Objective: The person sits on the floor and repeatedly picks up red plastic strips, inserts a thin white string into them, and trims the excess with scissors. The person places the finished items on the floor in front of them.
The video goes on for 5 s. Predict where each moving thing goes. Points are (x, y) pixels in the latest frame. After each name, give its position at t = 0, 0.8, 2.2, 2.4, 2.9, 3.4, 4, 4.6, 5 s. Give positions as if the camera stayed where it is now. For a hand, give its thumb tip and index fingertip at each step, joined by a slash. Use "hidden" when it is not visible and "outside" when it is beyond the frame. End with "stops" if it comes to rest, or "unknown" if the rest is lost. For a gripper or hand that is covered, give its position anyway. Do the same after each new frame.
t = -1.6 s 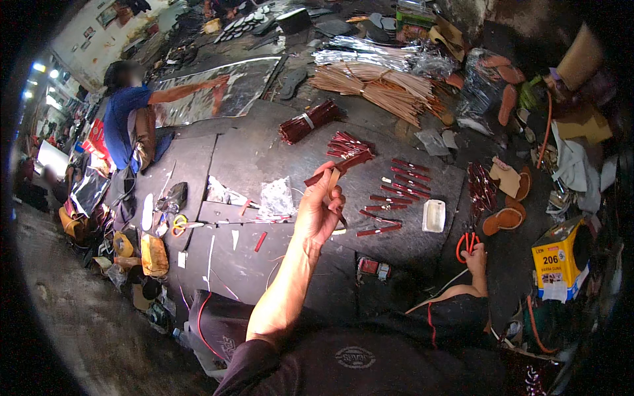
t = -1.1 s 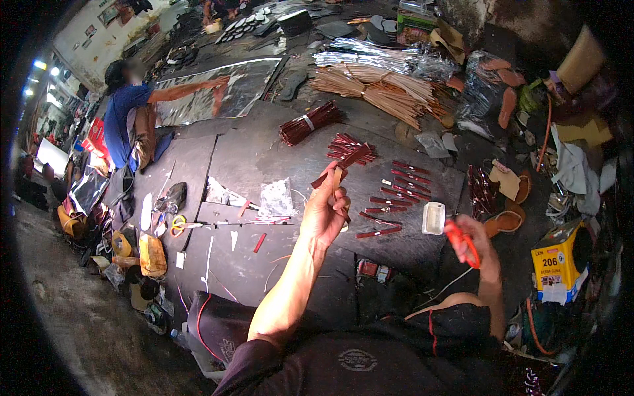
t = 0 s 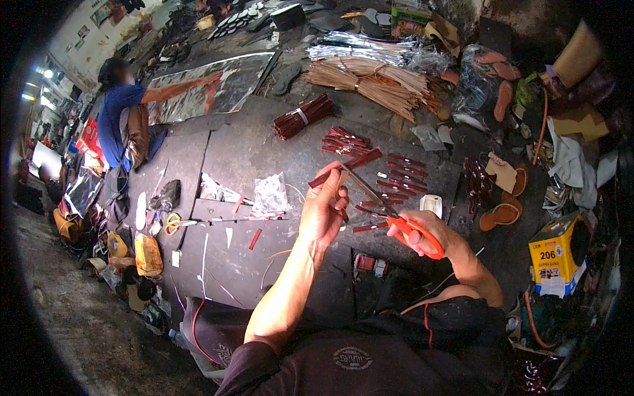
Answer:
orange-handled scissors: (398, 222) (368, 268) stops
dark red strap with buckle: (344, 167) (362, 200) hidden hidden hidden hidden hidden hidden hidden
dark red strap with buckle: hidden hidden (400, 161) (403, 160) (255, 136) (230, 156) (253, 169) (254, 176) (261, 179)
long thin red strip with tan backing: (338, 195) hidden (344, 213) (311, 209) (271, 183) (251, 189) (327, 214) (310, 209) (313, 212)
left hand: (329, 171)/(336, 163) (361, 198)/(360, 194) (343, 204)/(330, 173) (312, 196)/(299, 168) (255, 151)/(255, 145) (218, 161)/(216, 150) (240, 170)/(254, 159) (238, 175)/(264, 167) (250, 178)/(266, 169)
right hand: (408, 242)/(393, 236) (371, 210)/(376, 197) (413, 164)/(413, 161) (414, 165)/(416, 163) (294, 159)/(289, 140) (275, 139)/(271, 132) (286, 170)/(287, 170) (278, 176)/(284, 178) (278, 178)/(286, 180)

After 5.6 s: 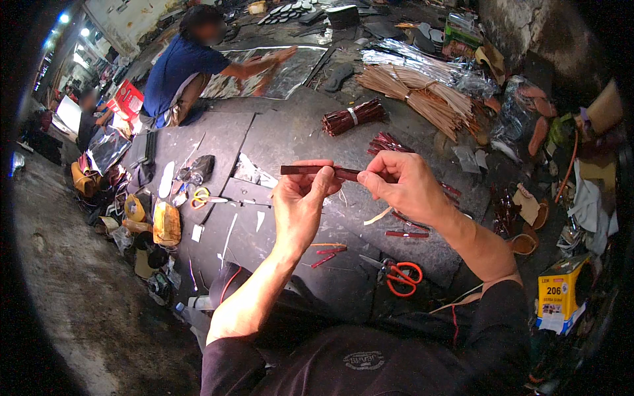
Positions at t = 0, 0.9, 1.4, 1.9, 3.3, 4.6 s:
orange-handled scissors: (394, 273) (394, 273) (394, 273) (394, 273) (388, 271) (406, 223)
dark red strap with buckle: (325, 171) (335, 180) (333, 185) (328, 174) (312, 161) (350, 166)
long thin red strip with tan backing: (384, 212) (384, 210) (379, 209) (376, 209) (322, 200) (349, 200)
left hand: (328, 169)/(330, 162) (338, 178)/(334, 171) (340, 184)/(328, 163) (336, 176)/(326, 162) (298, 165)/(308, 146) (344, 167)/(346, 154)
right hand: (363, 177)/(368, 181) (365, 176)/(371, 183) (361, 181)/(367, 187) (361, 181)/(365, 172) (387, 284)/(395, 266) (403, 250)/(389, 228)

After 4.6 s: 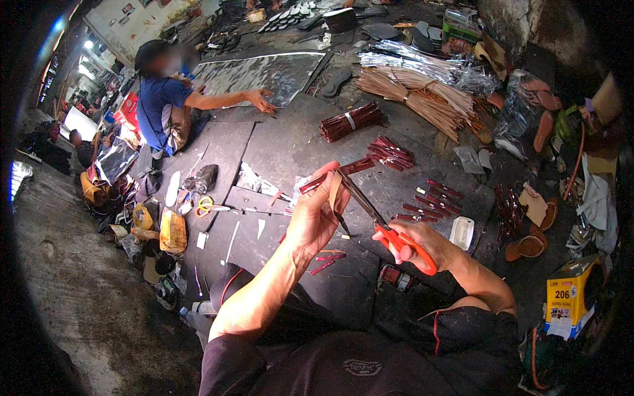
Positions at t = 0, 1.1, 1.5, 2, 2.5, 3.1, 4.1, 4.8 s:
orange-handled scissors: (388, 233) (387, 277) stops
dark red strap with buckle: (337, 174) (354, 271) (289, 363) (245, 373) (233, 379) (300, 349) (330, 147) (329, 151)
long thin red strip with tan backing: (337, 208) (338, 224) stops
left hand: (328, 176)/(332, 162) (335, 280)/(336, 253) (341, 391)/(342, 368) outside/(309, 389) outside/(317, 395) (329, 346)/(322, 321) (326, 143)/(331, 141) (326, 150)/(323, 136)
right hand: (393, 259)/(378, 236) (395, 266)/(395, 252) (409, 69)/(402, 42) (418, 136)/(412, 89) (437, 126)/(432, 86) (439, 117)/(436, 93) (356, 141)/(351, 141) (355, 151)/(352, 139)

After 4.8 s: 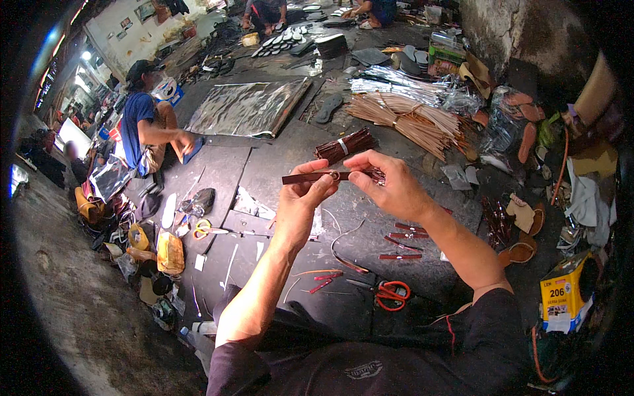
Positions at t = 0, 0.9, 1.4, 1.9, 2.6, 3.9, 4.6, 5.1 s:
dark red strap with buckle: (332, 176) (520, 182) hidden hidden hidden hidden hidden hidden
dark red strap with buckle: hidden (458, 207) (451, 203) (412, 157) (300, 186) (299, 204) (325, 195) (318, 201)
long thin red strip with tan backing: (334, 247) (334, 247) (334, 247) (334, 247) (334, 247) (344, 228) (408, 215) (364, 227)
left hand: (329, 176)/(325, 163) (351, 206)/(349, 189) (352, 220)/(354, 200) (349, 210)/(345, 198) (278, 179)/(292, 177) (291, 190)/(304, 193) (311, 193)/(318, 188) (314, 198)/(326, 194)
right hand: (355, 176)/(353, 166) (525, 191)/(527, 190) (439, 207)/(439, 201) (395, 181)/(395, 180) (383, 152)/(388, 153) (356, 203)/(361, 197) (383, 190)/(374, 181) (362, 199)/(360, 199)

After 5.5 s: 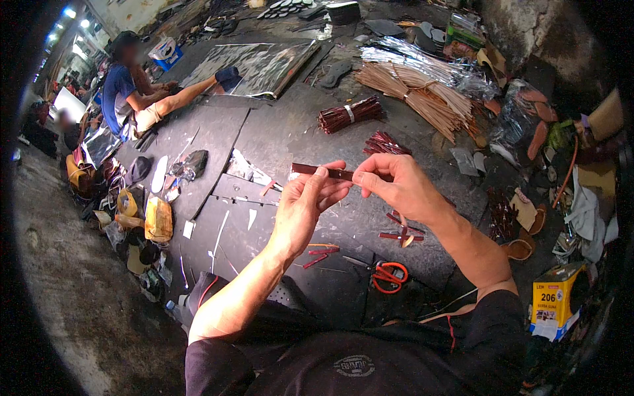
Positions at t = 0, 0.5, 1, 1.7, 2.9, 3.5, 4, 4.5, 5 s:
orange-handled scissors: (381, 273) (381, 273) (381, 273) (381, 273) (381, 273) (378, 275) (406, 228) (387, 211) (392, 211)
dark red strap with buckle: (329, 172) (333, 175) (337, 179) (332, 179) (314, 149) (298, 119) (291, 127) (310, 134) (319, 139)
long thin red strip with tan backing: (403, 223) (382, 201) (371, 220) (391, 223) (333, 212) (306, 174) (295, 180) (323, 191) (329, 179)
left hand: (322, 167)/(342, 175) (326, 171)/(345, 169) (344, 180)/(346, 171) (336, 179)/(341, 171) (311, 149)/(307, 135) (282, 123)/(290, 109) (279, 127)/(287, 117) (296, 135)/(304, 124) (306, 141)/(314, 131)
right hand: (358, 177)/(358, 180) (355, 179)/(357, 183) (356, 185)/(360, 188) (364, 183)/(369, 188) (347, 241)/(344, 233) (384, 274)/(383, 266) (400, 229)/(400, 223) (402, 225)/(375, 216) (403, 222)/(374, 216)

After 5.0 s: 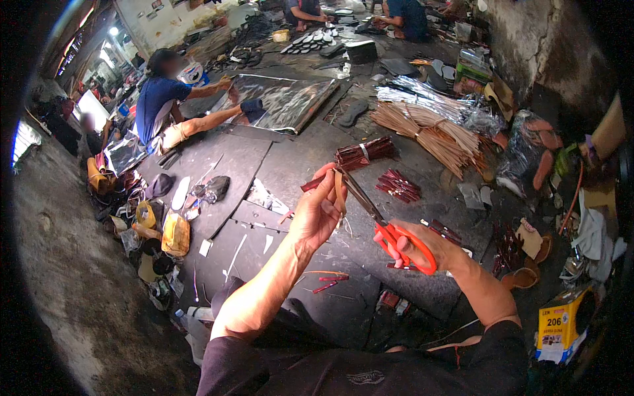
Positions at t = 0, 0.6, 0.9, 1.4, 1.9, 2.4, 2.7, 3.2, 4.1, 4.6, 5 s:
orange-handled scissors: (389, 231) (390, 239) (385, 278) (386, 283) stops
dark red strap with buckle: (335, 173) (331, 171) (330, 171) (355, 197) (349, 203) (339, 190) (345, 196) (348, 189) (537, 168) hidden hidden
long thin red strip with tan backing: (341, 203) (336, 244) stops
left hand: (324, 174)/(331, 166) (323, 169)/(329, 161) (324, 169)/(325, 163) (356, 197)/(353, 191) (350, 203)/(345, 197) (334, 189)/(335, 183) (331, 189)/(340, 187) (312, 185)/(319, 175) (313, 187)/(318, 175) (343, 196)/(344, 188) (345, 213)/(346, 206)
right hand: (402, 243)/(380, 241) (392, 255)/(387, 249) (383, 283)/(391, 270) (379, 200)/(381, 192) (358, 208)/(364, 201) (359, 200)/(361, 194) (358, 203)/(360, 201) (389, 186)/(378, 179) (540, 188)/(537, 178) (470, 238)/(472, 234) (451, 230)/(453, 226)

